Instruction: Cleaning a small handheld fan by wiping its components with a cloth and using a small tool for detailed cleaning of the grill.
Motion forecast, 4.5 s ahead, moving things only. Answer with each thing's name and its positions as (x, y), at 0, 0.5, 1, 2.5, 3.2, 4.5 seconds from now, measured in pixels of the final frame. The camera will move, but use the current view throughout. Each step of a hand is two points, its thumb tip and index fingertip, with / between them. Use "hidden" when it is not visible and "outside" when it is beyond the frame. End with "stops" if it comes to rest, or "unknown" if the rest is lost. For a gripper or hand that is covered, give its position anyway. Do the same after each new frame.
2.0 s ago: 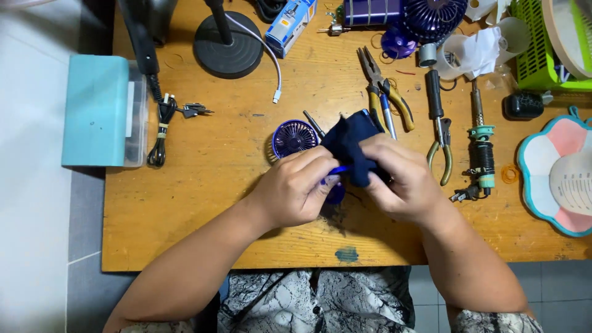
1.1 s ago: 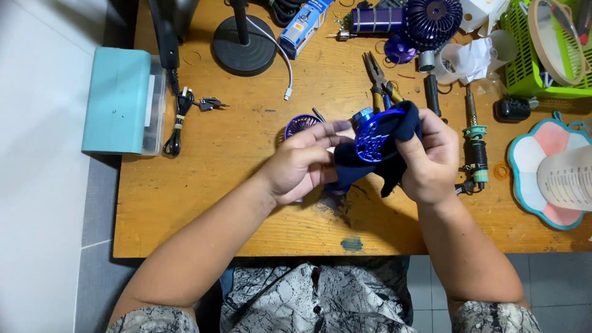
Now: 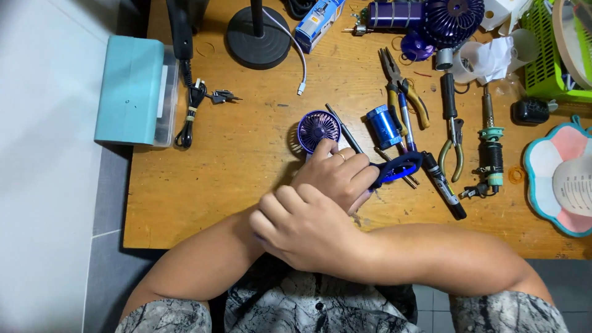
blue round fan grill cover: (398, 172) (353, 107) (377, 134) (351, 122) (371, 141) (362, 151)
dark navy cloth: (393, 167) (384, 121) (386, 148) (384, 141) (399, 136) (384, 146)
left hand: (367, 185)/(363, 177) (340, 126)/(346, 127) (360, 148)/(359, 142) (336, 122)/(337, 128) (356, 137)/(362, 127) (358, 140)/(367, 133)
right hand: (254, 234)/(272, 224) (418, 107)/(409, 103) (397, 129)/(391, 123) (389, 127)/(388, 127) (395, 133)/(390, 143) (384, 145)/(385, 150)

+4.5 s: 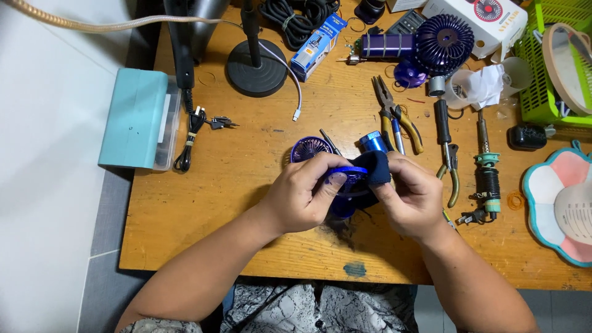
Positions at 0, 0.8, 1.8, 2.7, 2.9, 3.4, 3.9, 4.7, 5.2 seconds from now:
blue round fan grill cover: (348, 180) (352, 171) (345, 162) (353, 162) (355, 163) (341, 154) (358, 173) (355, 170) (350, 183)
dark navy cloth: (370, 176) (374, 178) (366, 177) (381, 166) (377, 160) (397, 139) (384, 170) (382, 174) (365, 180)
left hand: (341, 171)/(351, 164) (346, 175)/(352, 178) (328, 158)/(334, 154) (340, 165)/(341, 161) (347, 175)/(346, 168) (338, 169)/(324, 126) (353, 190)/(355, 154) (345, 177)/(349, 141) (349, 179)/(356, 170)
right hand: (370, 175)/(372, 179) (370, 178)/(370, 182) (370, 182)/(367, 179) (388, 166)/(379, 166) (376, 165)/(369, 171) (429, 151)/(405, 165) (385, 171)/(379, 180) (384, 170)/(378, 169) (364, 191)/(365, 193)

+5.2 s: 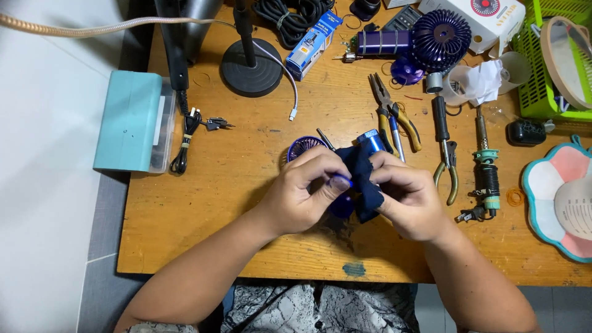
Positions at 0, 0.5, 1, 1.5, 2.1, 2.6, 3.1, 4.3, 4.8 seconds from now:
dark navy cloth: (364, 180) (364, 169) (374, 175) (364, 183) (390, 151) (381, 175) (367, 184) (361, 192) (365, 189)
left hand: (347, 179)/(354, 170) (342, 179)/(348, 179) (329, 160)/(342, 160) (346, 179)/(351, 171) (338, 175)/(343, 184) (335, 165)/(344, 171) (346, 180)/(355, 167) (331, 162)/(340, 156) (333, 163)/(341, 157)
right hand: (362, 192)/(363, 193) (368, 189)/(369, 189) (373, 187)/(372, 189) (370, 193)/(369, 188) (423, 145)/(404, 151) (379, 174)/(375, 177) (370, 192)/(369, 192) (367, 196)/(361, 189) (367, 192)/(359, 196)

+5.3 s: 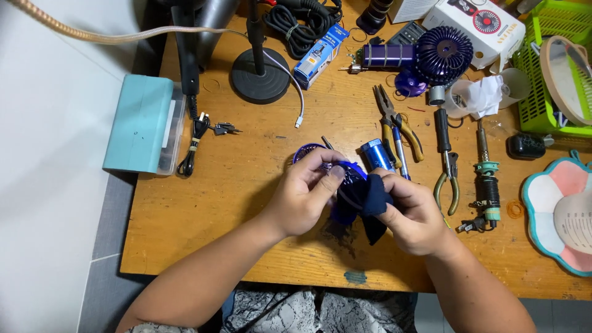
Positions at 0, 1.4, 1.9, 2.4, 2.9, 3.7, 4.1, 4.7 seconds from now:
dark navy cloth: (372, 201) (376, 198) (383, 200) (380, 199) (376, 197) (379, 195) (380, 195) (377, 189)
left hand: (339, 169)/(347, 159) (325, 159)/(338, 157) (336, 167)/(340, 152) (355, 184)/(364, 172) (356, 183)/(363, 174) (347, 174)/(356, 170) (344, 170)/(353, 167) (329, 163)/(338, 161)
right hand: (371, 202)/(371, 209) (363, 201)/(365, 206) (377, 198)/(378, 203) (375, 184)/(375, 196) (371, 196)/(368, 202) (371, 197)/(369, 201) (372, 196)/(370, 201) (369, 194)/(370, 193)

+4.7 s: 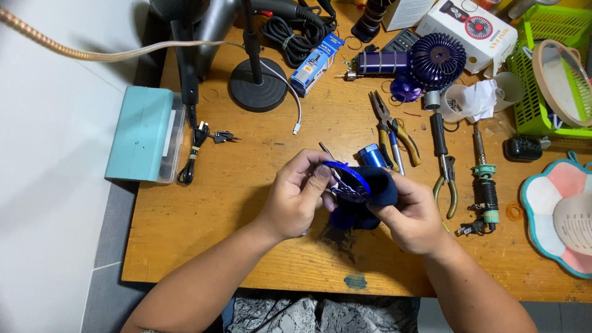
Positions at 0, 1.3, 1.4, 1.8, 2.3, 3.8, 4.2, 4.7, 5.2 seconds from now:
blue round fan grill cover: (345, 181) (343, 182) (344, 183) (346, 185) (345, 182) (353, 188) (353, 188) (358, 190) (355, 181)
left hand: (325, 168)/(335, 166) (328, 168)/(336, 165) (331, 171)/(338, 167) (336, 173)/(340, 168) (333, 174)/(338, 167) (340, 181)/(346, 174) (341, 183)/(347, 178) (347, 189)/(346, 179) (337, 181)/(342, 181)
right hand: (365, 198)/(367, 197) (365, 201)/(371, 203) (366, 197)/(369, 201) (375, 190)/(371, 204) (388, 204)/(364, 198) (376, 193)/(377, 197) (375, 188)/(372, 189) (375, 186)/(373, 194) (378, 179)/(377, 165)

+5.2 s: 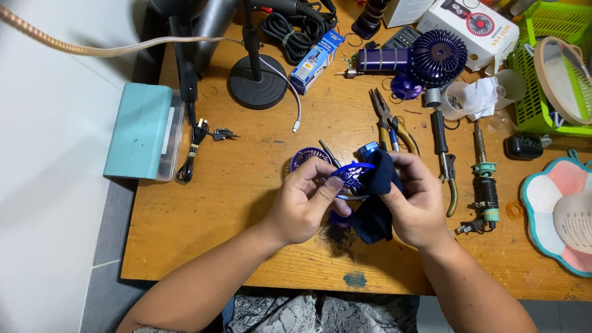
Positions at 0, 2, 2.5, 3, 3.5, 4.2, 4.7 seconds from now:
blue round fan grill cover: (355, 180) (357, 189) (360, 189) (364, 186) (362, 182) (360, 177) (350, 167)
dark navy cloth: (378, 194) (369, 174) (373, 173) (376, 171) (372, 187) (371, 180) (367, 179)
left hand: (337, 179)/(343, 180) (139, 214)/(149, 192) (141, 211)/(153, 189) outside (360, 178)/(357, 158) (357, 187)/(360, 194) (336, 174)/(336, 172)
right hand: (379, 178)/(378, 164) (380, 178)/(370, 184) (381, 179)/(373, 186) (386, 174)/(376, 179) (386, 176)/(377, 178) (382, 168)/(377, 176) (369, 177)/(368, 160)

